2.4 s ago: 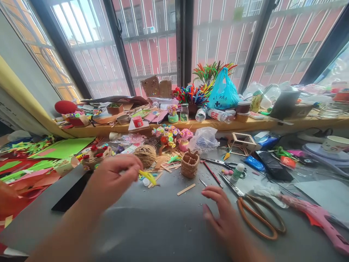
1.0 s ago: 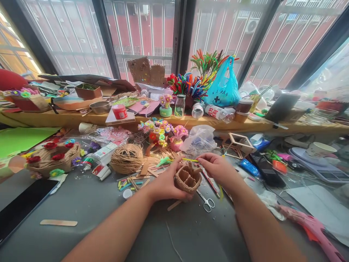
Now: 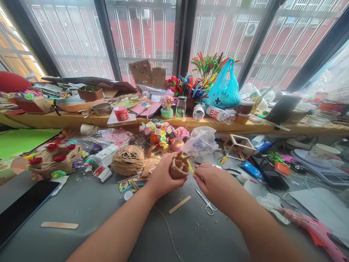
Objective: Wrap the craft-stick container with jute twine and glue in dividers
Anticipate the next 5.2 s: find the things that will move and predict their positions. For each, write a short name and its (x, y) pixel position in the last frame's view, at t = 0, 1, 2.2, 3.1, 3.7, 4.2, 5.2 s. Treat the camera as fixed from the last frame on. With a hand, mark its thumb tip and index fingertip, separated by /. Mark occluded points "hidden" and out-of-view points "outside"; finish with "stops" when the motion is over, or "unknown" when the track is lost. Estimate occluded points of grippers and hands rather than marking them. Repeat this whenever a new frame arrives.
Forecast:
twine-wrapped craft-stick container: (179, 167) (192, 190) (189, 183) (191, 191) (195, 196) (185, 179) (186, 179)
yellow pipe cleaner: (190, 167) (201, 175) (195, 169) (199, 176) (202, 181) (190, 164) (188, 166)
left hand: (184, 179)/(180, 154) (191, 204)/(201, 176) (192, 201)/(193, 170) (191, 205)/(201, 176) (195, 212)/(205, 182) (193, 188)/(186, 158) (195, 196)/(187, 162)
right hand: (197, 176)/(197, 185) (204, 170)/(207, 177) (197, 166)/(199, 172) (198, 174)/(202, 185) (198, 172)/(204, 176) (192, 161)/(191, 165) (193, 169)/(192, 170)

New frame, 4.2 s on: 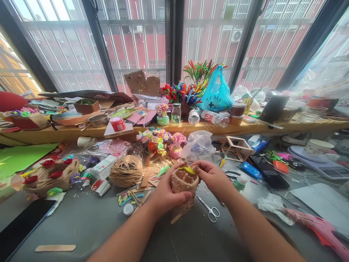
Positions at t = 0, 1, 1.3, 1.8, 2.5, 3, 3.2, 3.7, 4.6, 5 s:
twine-wrapped craft-stick container: (184, 186) (186, 186) (189, 187) (189, 189) (189, 185) (190, 185) (188, 185) (190, 187) (174, 177) (173, 178)
yellow pipe cleaner: (189, 170) (187, 173) (188, 172) hidden hidden hidden hidden hidden (172, 162) (172, 163)
left hand: (192, 196)/(184, 164) (196, 204)/(186, 168) (197, 203)/(188, 168) (195, 200)/(190, 170) (194, 198)/(188, 169) (194, 197)/(187, 168) (194, 195)/(187, 168) (197, 201)/(188, 169) (167, 162)/(170, 157) (170, 165)/(172, 162)
right hand: (190, 168)/(190, 172) (192, 175)/(190, 176) (194, 175)/(191, 179) (186, 174)/(190, 178) (193, 171)/(191, 177) (193, 172)/(192, 173) (192, 171)/(188, 173) (192, 174)/(188, 176) (176, 183)/(180, 163) (176, 189)/(180, 165)

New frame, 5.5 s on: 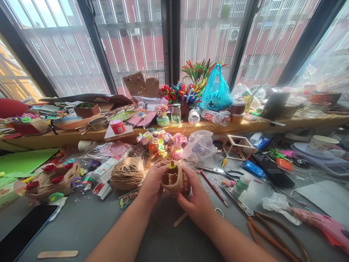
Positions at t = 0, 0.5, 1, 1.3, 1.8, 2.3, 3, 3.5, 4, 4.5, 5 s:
twine-wrapped craft-stick container: (176, 180) (177, 180) (177, 180) (177, 180) (182, 186) (181, 187) (181, 185) (183, 173) (187, 191) (187, 195) (184, 192)
yellow pipe cleaner: (172, 166) (171, 166) (171, 166) (172, 164) (172, 168) (171, 169) (173, 164) (182, 154) (189, 174) (190, 178) (193, 169)
left hand: (172, 167)/(170, 164) (174, 167)/(167, 164) (168, 170)/(170, 169) (169, 169)/(172, 167) (167, 160)/(166, 162) (165, 159)/(163, 159) (172, 166)/(171, 156) (177, 176)/(179, 157) (186, 210)/(189, 176) (185, 214)/(189, 178) (178, 209)/(186, 176)
right hand: (180, 194)/(180, 168) (180, 193)/(180, 169) (180, 191)/(180, 169) (178, 191)/(182, 169) (190, 185)/(183, 169) (187, 190)/(185, 170) (187, 183)/(183, 168) (188, 174)/(189, 164) (190, 167)/(188, 167) (195, 164)/(192, 167) (209, 157)/(203, 156)

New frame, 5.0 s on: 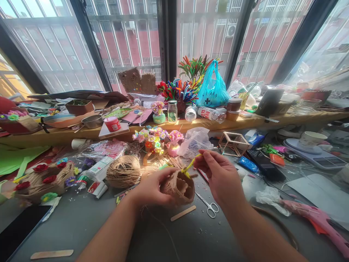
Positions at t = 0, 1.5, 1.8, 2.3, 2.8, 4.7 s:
twine-wrapped craft-stick container: (181, 188) (183, 212) (174, 181) (172, 177) (173, 180) (163, 167)
yellow pipe cleaner: (189, 166) (189, 180) (189, 165) (172, 158) (173, 160) (160, 150)
left hand: (174, 206)/(182, 173) (180, 214)/(195, 186) (169, 177)/(175, 159) (171, 167)/(173, 160) (172, 169)/(174, 161) (160, 159)/(160, 153)
right hand: (204, 153)/(199, 153) (189, 163)/(186, 166) (202, 168)/(198, 169) (184, 181)/(174, 180) (181, 185)/(170, 179) unknown

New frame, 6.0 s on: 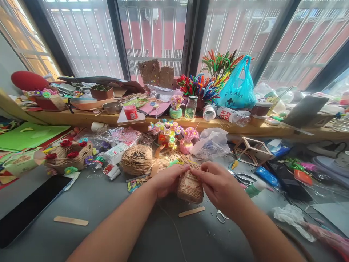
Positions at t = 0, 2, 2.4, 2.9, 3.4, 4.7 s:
twine-wrapped craft-stick container: (190, 186) (182, 166) (183, 167) (188, 190) stops
yellow pipe cleaner: (182, 164) hidden hidden hidden hidden (200, 168)
left hand: (192, 167)/(196, 173) (180, 154)/(182, 155) (179, 154)/(185, 156) (195, 168)/(199, 176) (196, 170)/(199, 178) (195, 172)/(194, 177)

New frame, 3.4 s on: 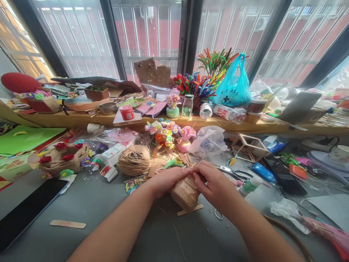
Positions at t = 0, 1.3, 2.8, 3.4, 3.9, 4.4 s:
twine-wrapped craft-stick container: (185, 192) (186, 191) (196, 185) (192, 176) (191, 181) (192, 182)
yellow pipe cleaner: hidden (197, 166) (210, 157) (194, 155) (194, 155) hidden
left hand: (194, 169)/(197, 177) (192, 170)/(192, 175) (193, 195)/(197, 167) (189, 184)/(191, 158) (191, 169)/(192, 165) (190, 165)/(191, 160)
right hand: (195, 174)/(191, 178) (197, 178)/(194, 183) (212, 157)/(209, 158) (201, 164)/(197, 160) (198, 168)/(195, 166) (204, 161)/(198, 160)

